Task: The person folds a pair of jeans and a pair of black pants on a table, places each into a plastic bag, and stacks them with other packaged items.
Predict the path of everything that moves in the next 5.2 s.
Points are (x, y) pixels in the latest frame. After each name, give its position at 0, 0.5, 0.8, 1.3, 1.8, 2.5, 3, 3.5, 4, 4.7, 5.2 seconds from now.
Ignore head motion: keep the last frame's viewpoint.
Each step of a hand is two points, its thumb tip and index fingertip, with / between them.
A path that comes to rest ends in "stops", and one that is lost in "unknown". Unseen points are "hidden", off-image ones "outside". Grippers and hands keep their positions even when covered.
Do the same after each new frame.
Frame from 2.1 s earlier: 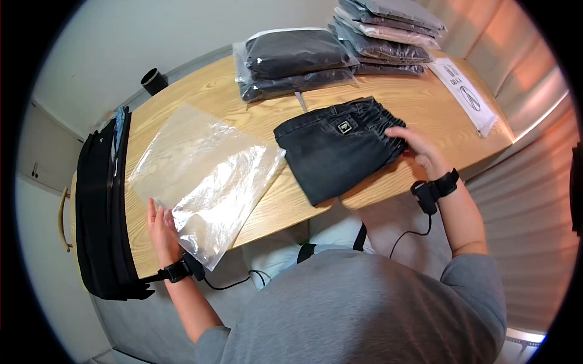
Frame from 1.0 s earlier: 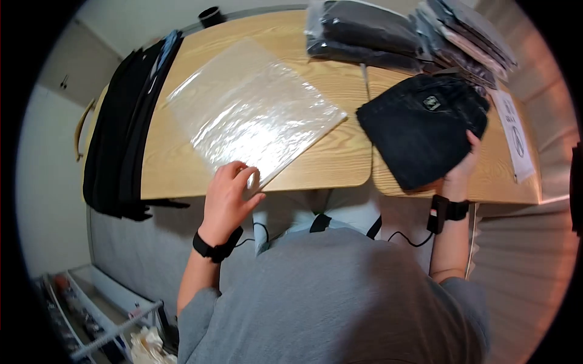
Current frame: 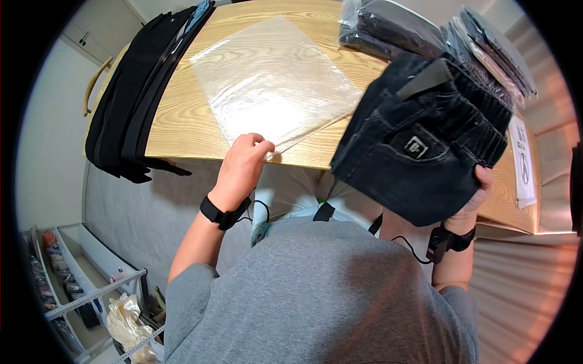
folded dark jeans: (424, 138) (333, 165) (332, 162) (323, 156) (315, 144) (307, 122) (290, 90) (302, 82) (293, 89) (270, 75) (243, 61)
clear plastic bag: (273, 86) (266, 78) (267, 74) (269, 72) (267, 74) (270, 68) (261, 56) (289, 65) (280, 83) (275, 85) (263, 86)
left hand: (262, 153)/(271, 141) (259, 139)/(272, 107) (256, 134)/(262, 93) (257, 138)/(272, 98) (258, 145)/(278, 117) (259, 147)/(279, 124) (246, 141)/(259, 122) (274, 148)/(288, 127) (278, 160)/(264, 156) (284, 180)/(271, 179) (266, 184)/(254, 184)
right hand: (476, 167)/(458, 135) (373, 150)/(350, 146) (368, 144)/(346, 142) (337, 123)/(324, 124) (324, 104)/(319, 113) (335, 120)/(330, 98) (316, 85)/(310, 87) (325, 88)/(325, 79) (318, 95)/(320, 96) (273, 92)/(276, 86) (230, 77)/(228, 80)

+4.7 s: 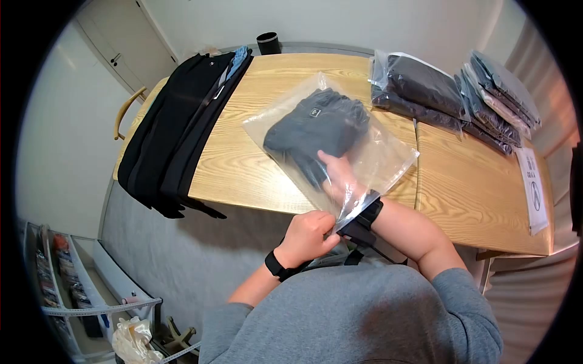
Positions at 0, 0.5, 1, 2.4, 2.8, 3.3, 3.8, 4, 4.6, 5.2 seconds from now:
folded dark jeans: (316, 132) (292, 117) (294, 120) (306, 139) (306, 139) (305, 135) (333, 145) (349, 159) (343, 149) (343, 146)
clear plastic bag: (328, 146) (318, 146) (319, 143) (322, 175) (326, 178) (325, 173) (348, 111) (360, 117) (368, 128) (356, 114)
left hand: (334, 230)/(323, 229) (318, 233)/(308, 232) (321, 229)/(307, 231) (269, 210)/(269, 227) (260, 216)/(262, 227) (269, 189)/(284, 176) (251, 82)/(260, 79) (263, 61)/(284, 80) (282, 83)/(292, 73) (280, 86)/(277, 72)
right hand: (320, 149)/(322, 143) (282, 132)/(279, 134) (318, 109)/(322, 107) (394, 205)/(398, 218) (405, 213)/(398, 224) (387, 181)/(362, 156) (439, 60)/(423, 62) (458, 56)/(444, 71) (456, 117)/(441, 92) (420, 82)/(408, 92)

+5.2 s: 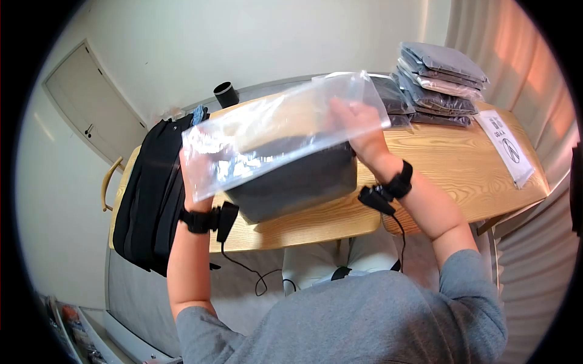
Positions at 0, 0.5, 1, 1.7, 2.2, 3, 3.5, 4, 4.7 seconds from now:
folded dark jeans: (291, 177) (306, 188) (317, 193) (319, 198) (320, 201) (322, 203) (325, 197) (321, 193) (326, 198)
clear plastic bag: (287, 148) (310, 183) (326, 218) (320, 197) (323, 200) (324, 201) (326, 194) (324, 192) (326, 195)
left hand: (222, 144)/(218, 133) (233, 186)/(246, 187) (274, 235)/(281, 239) (265, 202)/(281, 230) (264, 222)/(271, 232) (275, 215)/(268, 206) (322, 224)/(318, 189) unknown
right hand: (333, 100)/(328, 113) (375, 146)/(364, 139) (384, 194)/(371, 214) (385, 185)/(371, 210) (386, 191)/(379, 212) (324, 215)/(321, 193) (327, 213)/(325, 189) (328, 213)/(326, 191) (319, 212)/(319, 191)

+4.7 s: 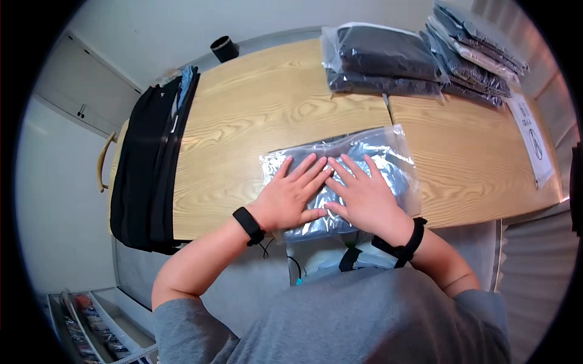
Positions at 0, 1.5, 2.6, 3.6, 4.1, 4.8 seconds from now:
folded dark jeans: (339, 180) (342, 182) (330, 149) (330, 168) (335, 171) (353, 158)
clear plastic bag: (341, 180) (342, 182) (330, 149) (330, 168) (335, 171) (353, 158)
left hand: (326, 211)/(328, 166) (283, 231)/(288, 199) (270, 166)/(266, 164) (318, 201)/(320, 169) (257, 178)/(252, 162) (290, 173)/(296, 170)
right hand: (331, 202)/(331, 173) (395, 217)/(411, 170) (388, 137)/(383, 139) (354, 185)/(353, 159) (384, 184)/(402, 147) (431, 155)/(415, 153)

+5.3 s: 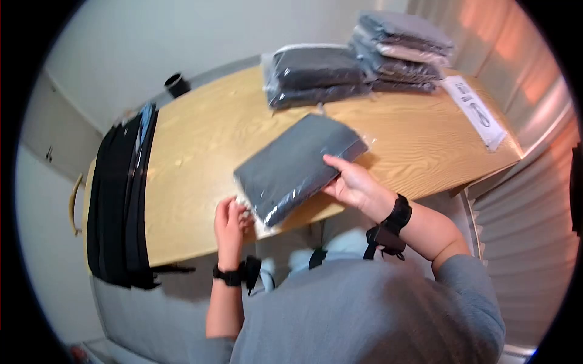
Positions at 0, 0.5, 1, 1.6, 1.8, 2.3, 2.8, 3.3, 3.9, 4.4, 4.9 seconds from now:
folded dark jeans: (299, 167) (390, 31) (406, 19) (407, 19) (409, 19) (394, 22) stops
clear plastic bag: (299, 167) (390, 31) (406, 19) (407, 19) (409, 19) (394, 22) stops
black pants: (110, 200) (110, 200) (110, 200) (110, 200) (110, 200) (110, 200) (110, 200) (113, 204) (153, 186) (216, 212) (211, 219)
left hand: (233, 200)/(238, 196) (245, 205)/(248, 204) (255, 209)/(250, 211) (257, 211)/(251, 211) (255, 211)/(250, 212) (243, 204)/(248, 207) (125, 225)/(120, 223) (115, 238)/(113, 239) (191, 183)/(193, 184) (164, 207)/(158, 196) (131, 215)/(128, 215)
right hand: (325, 151)/(316, 153) (433, 11)/(419, 10) (432, 19)/(430, 19) (429, 20)/(426, 22) (432, 19)/(429, 23) (401, 73)/(397, 76) (370, 152)/(368, 146) (375, 158)/(374, 153) (278, 183)/(272, 186) (268, 224)/(259, 209) (252, 210)/(243, 201)

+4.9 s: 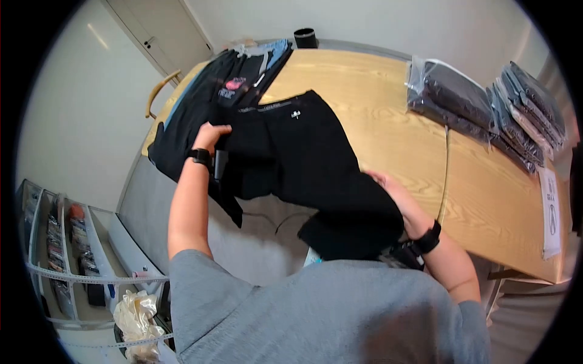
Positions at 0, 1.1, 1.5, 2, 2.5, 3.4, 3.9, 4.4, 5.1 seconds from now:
black pants: (296, 168) (117, 237) (139, 234) (150, 211) (175, 182) (180, 173) (184, 199) (208, 203) (256, 254)
left hand: (230, 123)/(226, 121) (118, 224)/(109, 201) (104, 237)/(100, 214) (117, 242)/(119, 224) (149, 188)/(151, 187) (232, 196)/(201, 154) (199, 203)/(171, 161) (169, 208)/(149, 193) (65, 250)/(50, 248)
right hand: (362, 182)/(356, 169) (209, 183)/(226, 152) (221, 171)/(216, 169) (250, 154)/(236, 140) (222, 133)/(223, 120) (208, 167)/(214, 159) (208, 191)/(211, 173) (258, 213)/(259, 197) (300, 222)/(291, 217)

